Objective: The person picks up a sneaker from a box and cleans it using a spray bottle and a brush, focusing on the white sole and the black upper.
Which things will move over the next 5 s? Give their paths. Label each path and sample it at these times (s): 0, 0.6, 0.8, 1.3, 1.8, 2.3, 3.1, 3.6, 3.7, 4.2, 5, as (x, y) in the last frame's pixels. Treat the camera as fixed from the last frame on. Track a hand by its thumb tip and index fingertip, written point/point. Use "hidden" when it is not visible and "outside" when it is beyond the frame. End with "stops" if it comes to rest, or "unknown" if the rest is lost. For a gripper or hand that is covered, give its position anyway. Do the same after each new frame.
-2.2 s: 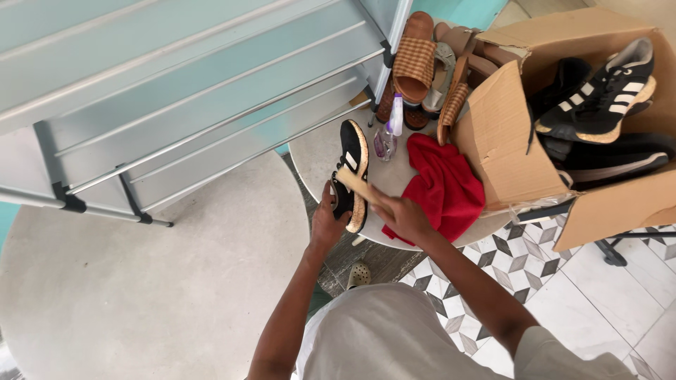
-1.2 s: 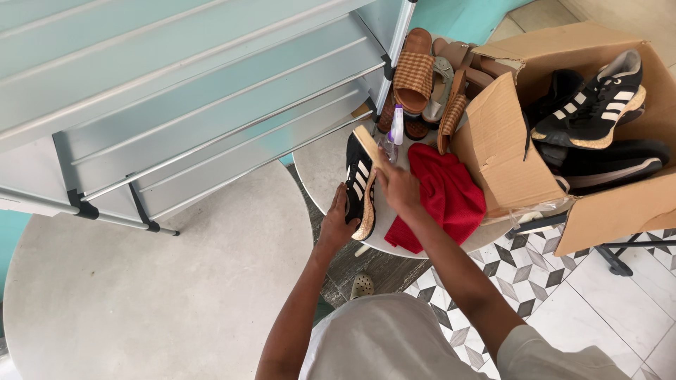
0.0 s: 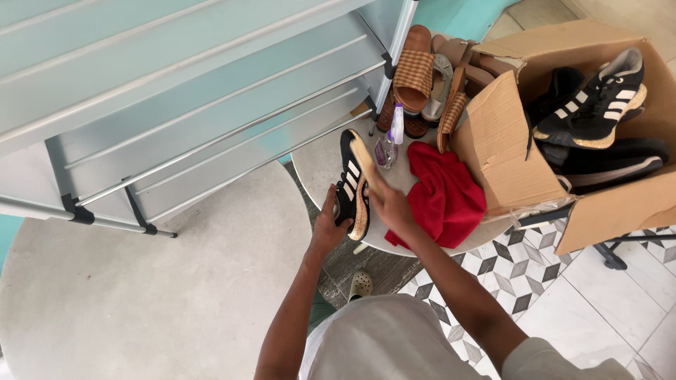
long-handled wooden brush: (365, 166) (365, 149) (370, 193) (367, 199) (365, 190) (364, 181) (363, 164) (364, 159) (366, 170) (367, 169) (376, 221)
left hand: (352, 221)/(332, 183) (350, 218)/(329, 182) (347, 220)/(325, 186) (351, 218)/(326, 182) (348, 215)/(327, 181) (341, 205)/(327, 175) stops
right hand: (369, 189)/(376, 164) (367, 172)/(373, 148) (372, 215)/(377, 189) (376, 219)/(374, 194) (372, 213)/(371, 188) (370, 201)/(370, 177) (373, 181)/(368, 160) (368, 178)/(372, 155) (371, 191)/(372, 165) (369, 191)/(375, 166) (382, 243)/(382, 217)

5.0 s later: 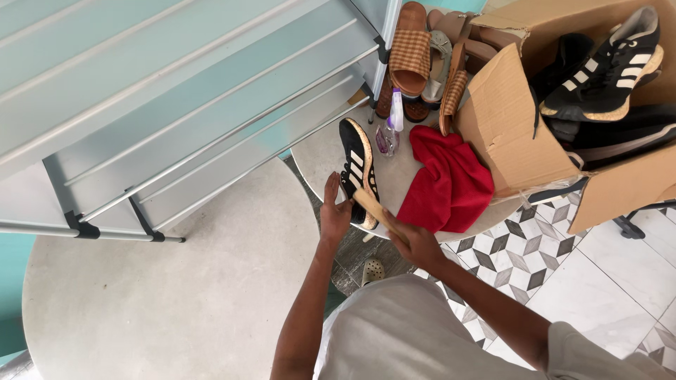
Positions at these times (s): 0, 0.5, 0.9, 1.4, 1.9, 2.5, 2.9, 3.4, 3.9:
long-handled wooden brush: (379, 214) (384, 230) (382, 227) (388, 231) (383, 217) (375, 189) (376, 189) (385, 198) (388, 190)
right hand: (387, 236)/(385, 209) (384, 246)/(382, 216) (377, 238)/(379, 207) (378, 247)/(385, 212) (370, 236)/(380, 202) (359, 198)/(370, 165) (376, 206)/(381, 178) (383, 223)/(388, 192) (379, 207)/(385, 179)

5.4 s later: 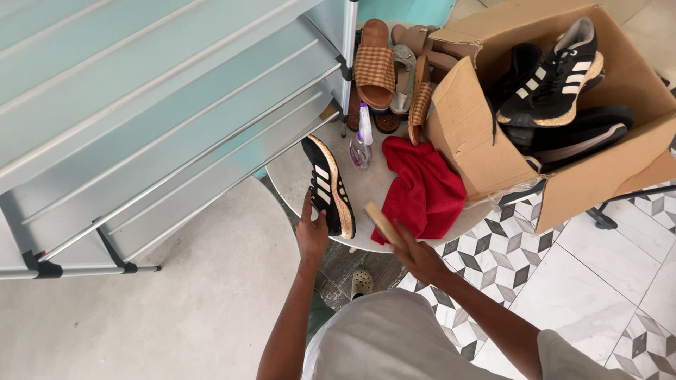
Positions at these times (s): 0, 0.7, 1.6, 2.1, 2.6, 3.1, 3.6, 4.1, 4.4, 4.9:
long-handled wooden brush: (387, 228) (383, 161) (394, 166) stops
red cloth: (421, 190) (421, 190) (423, 205) (417, 201) (425, 173) (426, 126) (494, 85) (486, 92) stops
right hand: (394, 246)/(397, 219) (387, 176)/(391, 165) (403, 188)/(414, 161) (412, 175)/(411, 155) (421, 163)/(427, 137) (449, 125)/(459, 97) (546, 55)/(636, 23) (407, 174)/(405, 157) (409, 167)/(420, 148) (416, 171)/(432, 161)

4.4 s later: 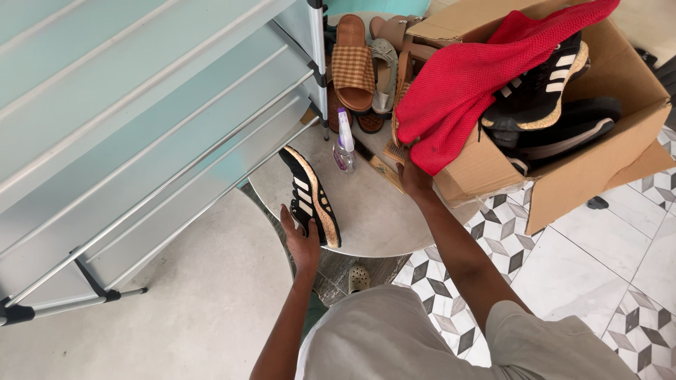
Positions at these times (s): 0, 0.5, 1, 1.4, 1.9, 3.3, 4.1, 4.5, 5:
small wooden scrub brush: (395, 154) (407, 160) (325, 210) (312, 172) (315, 184) (318, 194) (303, 168) (312, 194) (297, 153)
left hand: (311, 219)/(281, 205) (314, 219)/(289, 205) (317, 226)/(292, 208) (318, 227)/(291, 208) (318, 229)/(292, 209) (316, 232)/(295, 212) (317, 231)/(292, 211) stops
right hand: (398, 165)/(407, 145) (404, 170)/(420, 158) (327, 221)/(314, 201) (314, 182)/(299, 165) (318, 193)/(307, 171) (322, 204)/(313, 179) (306, 179)/(297, 158) (318, 206)/(309, 183) (298, 163)/(291, 140)

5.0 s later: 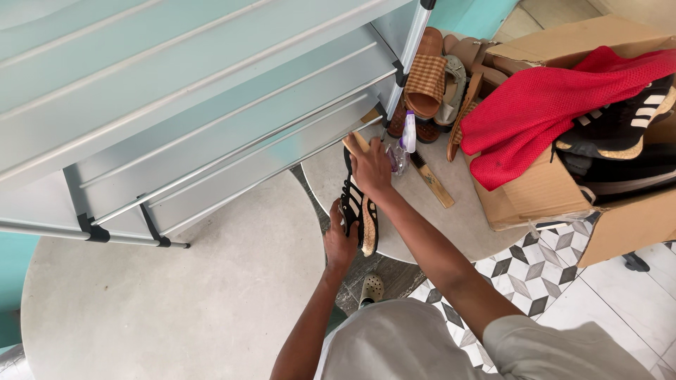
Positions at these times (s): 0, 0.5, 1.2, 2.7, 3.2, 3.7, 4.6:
small wooden scrub brush: (357, 145) (364, 152) (362, 144) (364, 148) (374, 211) (373, 224) (375, 182)
right hand: (353, 155)/(350, 133) (358, 164)/(356, 140) (357, 154)/(354, 131) (357, 161)/(355, 137) (370, 222)/(366, 200) (371, 236)/(365, 211) (372, 195)/(363, 175)

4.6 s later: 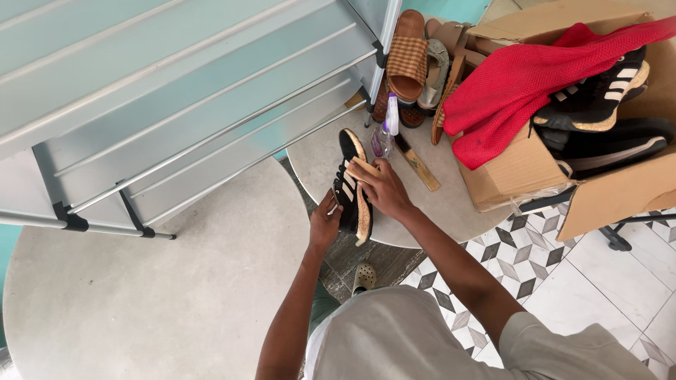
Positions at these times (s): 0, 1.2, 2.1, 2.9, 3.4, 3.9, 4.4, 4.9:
small wooden scrub brush: (363, 170) (355, 166) (364, 189) (364, 185) (363, 167) (353, 151) (364, 194) (352, 160)
right hand: (361, 183)/(351, 163) (355, 180)/(345, 161) (368, 204)/(350, 191) (363, 201)/(352, 186) (362, 181)/(350, 164) (351, 166)/(342, 148) (361, 203)/(357, 181) (348, 172)/(344, 151)

